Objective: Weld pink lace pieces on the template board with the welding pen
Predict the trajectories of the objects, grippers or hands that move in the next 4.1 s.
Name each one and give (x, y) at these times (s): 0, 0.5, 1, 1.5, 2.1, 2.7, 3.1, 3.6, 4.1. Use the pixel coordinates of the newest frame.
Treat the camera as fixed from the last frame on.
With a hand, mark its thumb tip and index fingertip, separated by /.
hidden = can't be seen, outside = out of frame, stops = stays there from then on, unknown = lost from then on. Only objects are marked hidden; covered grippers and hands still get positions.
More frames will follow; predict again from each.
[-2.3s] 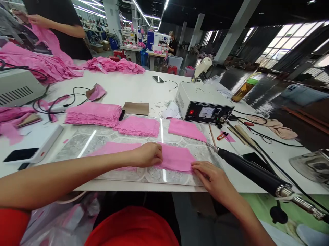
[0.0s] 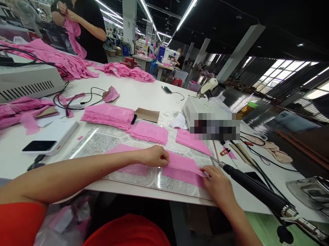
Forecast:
sheer pink fabric piece: (183, 164) (144, 151) (134, 166) (132, 165) (128, 162) (132, 154) stops
left hand: (164, 164)/(163, 167) (148, 134)/(152, 144) (125, 152)/(128, 147) (120, 158)/(128, 152) (111, 159)/(121, 154) (101, 162)/(115, 155) (145, 161)/(149, 160) (172, 160)/(170, 159) (172, 154)/(169, 156)
right hand: (207, 174)/(201, 171) (149, 148)/(139, 149) (149, 154)/(149, 157) (152, 169)/(153, 173) (149, 158)/(147, 153) (160, 162)/(156, 158) (203, 174)/(198, 172) (204, 178)/(198, 176) (204, 178)/(199, 177)

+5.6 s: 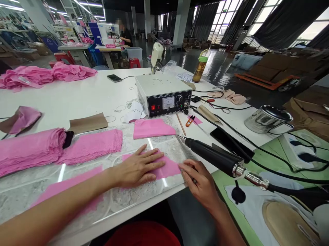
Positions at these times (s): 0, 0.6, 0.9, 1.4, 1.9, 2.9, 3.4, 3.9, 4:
black welding pen: (216, 158) (216, 158) (216, 158) (216, 158) (231, 151) (249, 168) (252, 168) (200, 175) (197, 176)
right hand: (186, 172)/(178, 165) (185, 174)/(179, 166) (184, 174)/(177, 165) (193, 163)/(204, 148) (228, 146)/(219, 135) (237, 162)/(224, 158) (238, 162)/(227, 158) unknown

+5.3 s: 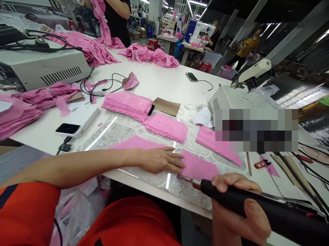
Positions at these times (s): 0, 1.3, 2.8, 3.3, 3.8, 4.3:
black welding pen: (262, 208) (246, 205) (221, 192) (220, 192) (220, 192) (215, 190)
left hand: (166, 167)/(182, 176) (153, 162)/(164, 167) (134, 170)/(147, 170) (134, 169)/(145, 169) (133, 169)/(146, 169) (135, 159)/(148, 160)
right hand: (250, 204)/(238, 188) (246, 206)/(234, 190) (215, 195)/(206, 176) (212, 193)/(202, 175) (206, 188)/(200, 178) (213, 191)/(205, 176)

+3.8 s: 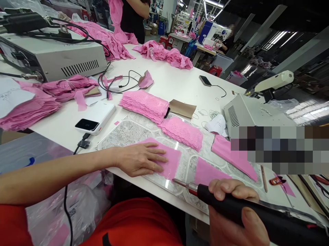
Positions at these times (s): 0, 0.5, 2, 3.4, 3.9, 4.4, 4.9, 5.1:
black welding pen: (260, 215) (254, 213) (165, 164) (154, 158) stops
left hand: (152, 173)/(163, 174) (155, 164)/(166, 165) (114, 150)/(127, 156) (108, 156)/(121, 158) stops
right hand: (245, 209)/(235, 196) (257, 215)/(244, 195) (155, 156)/(151, 144) (142, 151)/(142, 141) (143, 157)/(143, 145) (145, 155)/(145, 144) (145, 153)/(145, 142) (143, 153)/(143, 142)

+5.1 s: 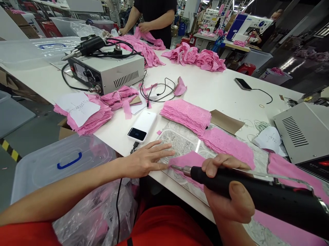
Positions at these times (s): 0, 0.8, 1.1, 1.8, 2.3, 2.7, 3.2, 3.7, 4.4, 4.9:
black welding pen: (260, 194) (252, 191) (277, 190) (287, 173) (288, 172) (287, 172) (291, 170) outside outside outside
left hand: (157, 164)/(169, 168) (157, 166)/(168, 169) (157, 166)/(171, 169) (182, 174)/(191, 165) (185, 179)/(195, 168) (185, 179)/(196, 169) (183, 176)/(196, 167) (214, 189)/(224, 182) (219, 203)/(230, 197) (221, 211)/(233, 203)
right hand: (232, 181)/(225, 166) (224, 176)/(218, 171) (247, 172)/(243, 164) (259, 155)/(256, 150) (256, 155)/(255, 149) (255, 154)/(254, 149) (265, 153)/(263, 150) outside outside outside

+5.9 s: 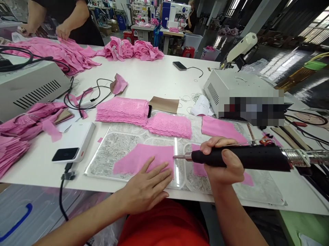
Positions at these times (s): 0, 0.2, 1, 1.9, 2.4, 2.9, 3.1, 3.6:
black welding pen: (244, 157) (246, 157) (248, 167) (212, 147) (207, 143) (192, 141) (190, 141) (167, 143)
left hand: (167, 191)/(174, 178) (167, 192)/(174, 179) (168, 194)/(175, 178) (134, 167)/(140, 158) (132, 168)/(138, 159) (126, 173)/(132, 163) (126, 174)/(132, 164) (116, 187)/(122, 174)
right hand: (222, 152)/(217, 148) (227, 153)/(221, 147) (228, 164)/(220, 158) (196, 140)/(193, 136) (191, 137)/(188, 133) (179, 135)/(176, 132) (178, 135)/(176, 134) (155, 138)/(153, 135)

